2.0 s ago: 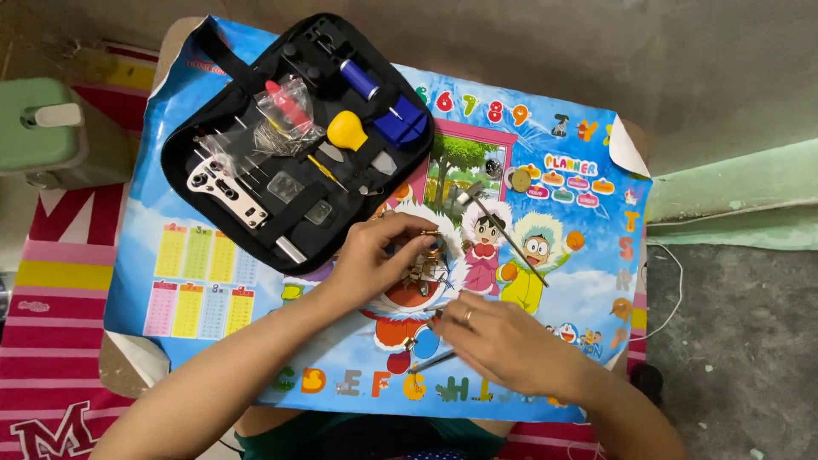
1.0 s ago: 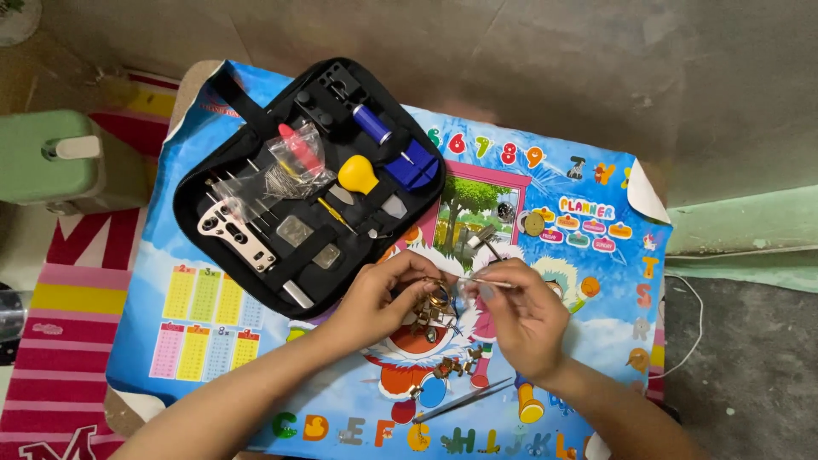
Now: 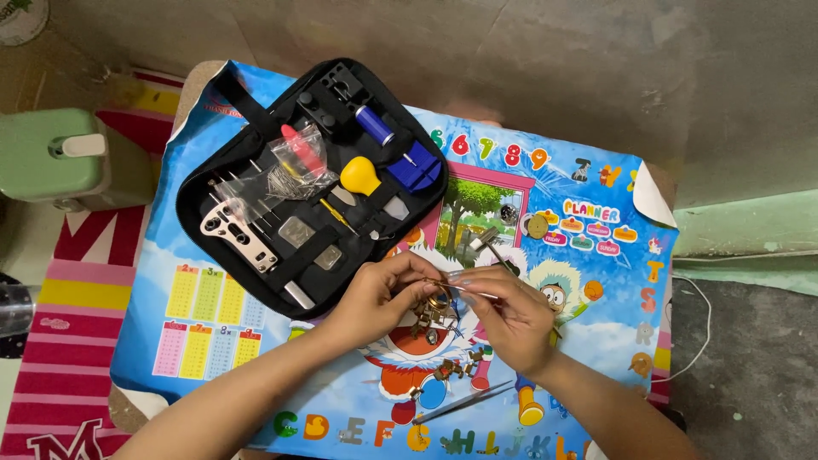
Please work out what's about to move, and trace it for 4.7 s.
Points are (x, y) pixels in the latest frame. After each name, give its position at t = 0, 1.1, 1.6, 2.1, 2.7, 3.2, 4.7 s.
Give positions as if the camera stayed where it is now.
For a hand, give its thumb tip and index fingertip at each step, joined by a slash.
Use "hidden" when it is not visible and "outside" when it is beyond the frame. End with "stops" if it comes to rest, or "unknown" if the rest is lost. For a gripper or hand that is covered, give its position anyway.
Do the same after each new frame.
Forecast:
gold wristwatch with metal link band: (437, 305) (441, 309) (447, 319) (443, 314) (425, 304) (430, 317) (465, 377)
thin metal pin tool: (470, 290) (455, 294) (453, 293) (452, 292) (442, 294) (445, 287) (466, 300)
left hand: (432, 283)/(440, 277) (436, 292)/(448, 291) (433, 312)/(445, 294) (449, 301)/(452, 288) (444, 308)/(444, 295) (441, 298)/(445, 292) (456, 359)/(463, 347)
right hand: (466, 292)/(460, 288) (469, 291)/(454, 289) (473, 311)/(460, 298) (468, 296)/(457, 283) (459, 302)/(450, 292) (463, 300)/(455, 301) (498, 390)/(485, 378)

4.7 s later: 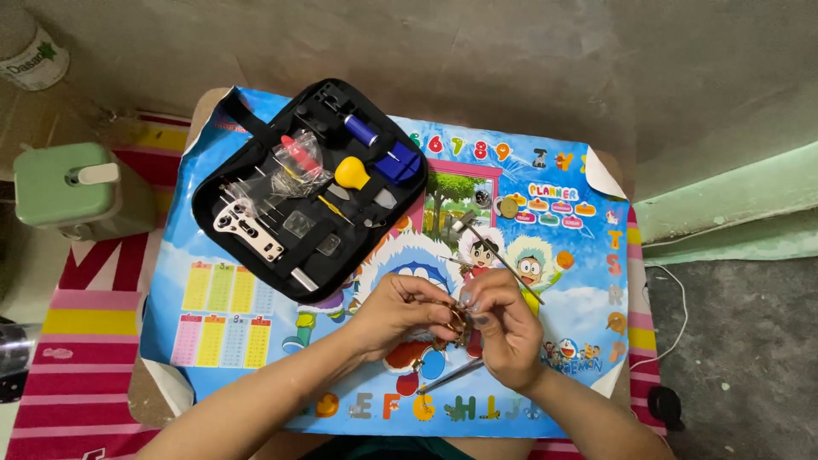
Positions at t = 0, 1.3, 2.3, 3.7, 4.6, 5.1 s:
gold wristwatch with metal link band: (458, 321) (453, 315) (449, 292) (433, 283) (431, 286) (440, 282)
left hand: (449, 314)/(454, 305) (448, 311)/(452, 301) (439, 292)/(441, 281) (434, 277)/(436, 260) (429, 271)/(425, 268) (429, 272)/(425, 272)
right hand: (484, 313)/(473, 311) (473, 298)/(467, 303) (464, 307)/(466, 278) (457, 274)/(441, 273) (448, 273)/(431, 272) (493, 270)/(486, 260)

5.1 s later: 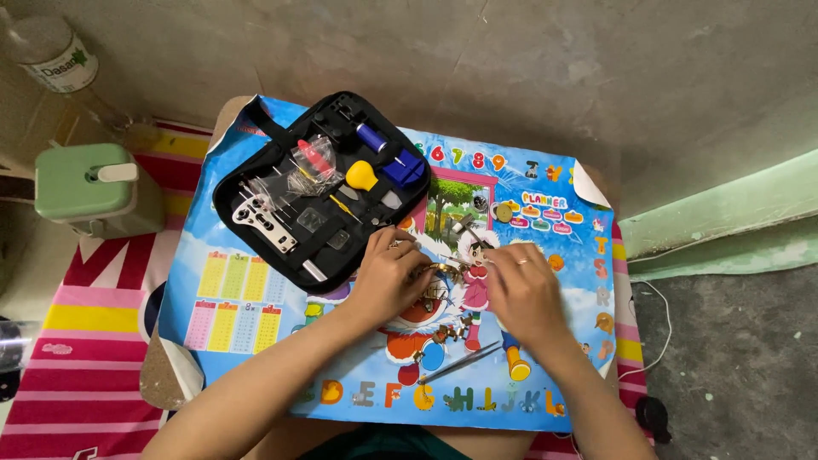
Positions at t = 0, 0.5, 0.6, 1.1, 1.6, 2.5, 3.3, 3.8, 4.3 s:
gold wristwatch with metal link band: (441, 276) (442, 271) (439, 270) (439, 272) (433, 274) (434, 273) (430, 257) (448, 288) (445, 301)
small metal hammer: (492, 254) (491, 253) (488, 259) (468, 288) (471, 296) (468, 294) (496, 271) (487, 254) (487, 254)
left hand: (431, 268)/(428, 267) (426, 266)/(421, 269) (426, 269)/(420, 268) (425, 271)/(416, 266) (424, 267)/(418, 264) (423, 268)/(417, 264) (427, 260)/(420, 260) (442, 282)/(436, 280) (446, 284)/(441, 284)
right hand: (490, 264)/(484, 255) (515, 276)/(508, 264) (508, 283)/(503, 264) (488, 307)/(485, 292) (499, 319)/(501, 307) (491, 310)/(493, 304) (510, 278)/(504, 274) (467, 286)/(452, 278) (463, 293)/(456, 292)

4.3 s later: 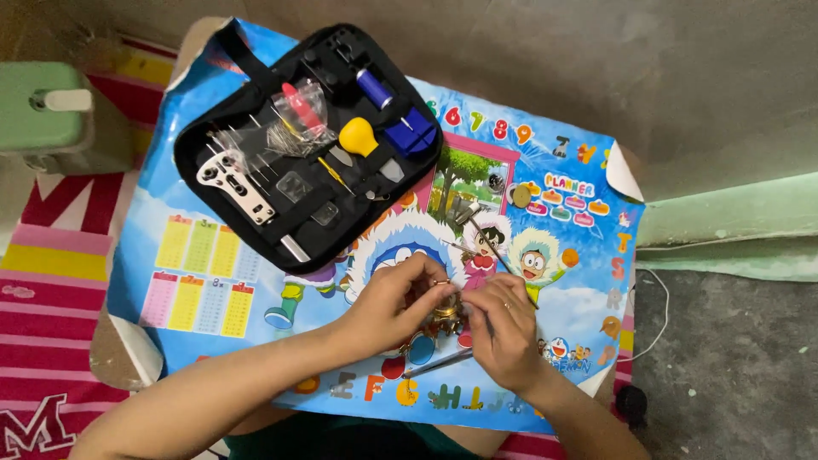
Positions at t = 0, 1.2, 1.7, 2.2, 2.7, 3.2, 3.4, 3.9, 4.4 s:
gold wristwatch with metal link band: (446, 310) (450, 307) (464, 313) (443, 325) (443, 322) (453, 311) (446, 307) (452, 314) (446, 311)
left hand: (450, 292)/(444, 290) (457, 323)/(439, 331) (458, 318)/(451, 326) (456, 302)/(448, 303) (455, 301)/(447, 300) (456, 309)/(457, 297) (452, 304)/(457, 290) (455, 310)/(459, 297) (454, 300)/(455, 289)
right hand: (468, 304)/(460, 299) (471, 316)/(461, 329) (474, 318)/(470, 330) (467, 336)/(463, 317) (468, 323)/(461, 313) (469, 315)/(463, 320) (469, 315)/(460, 298) (469, 313)/(461, 312) (471, 313)/(455, 313)

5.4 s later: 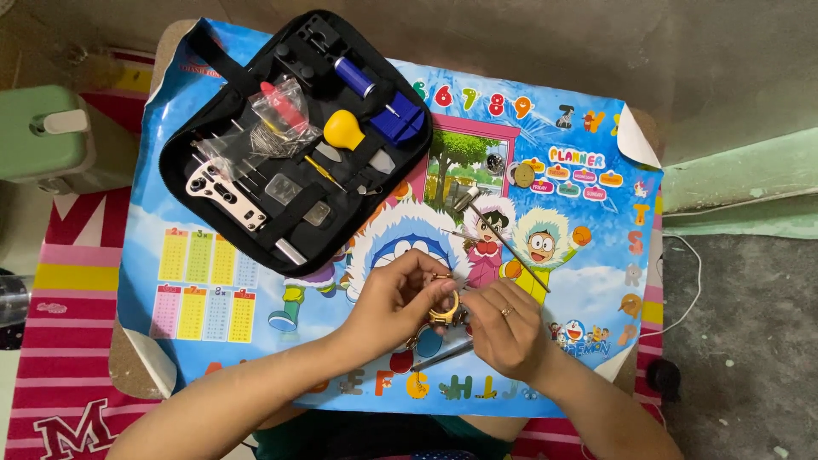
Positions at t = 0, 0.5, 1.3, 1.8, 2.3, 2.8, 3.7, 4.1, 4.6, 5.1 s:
right hand: (475, 301)/(464, 295) (467, 308)/(461, 304) (470, 304)/(465, 293) (474, 308)/(468, 299) (469, 322)/(464, 311) (474, 303)/(458, 303) stops

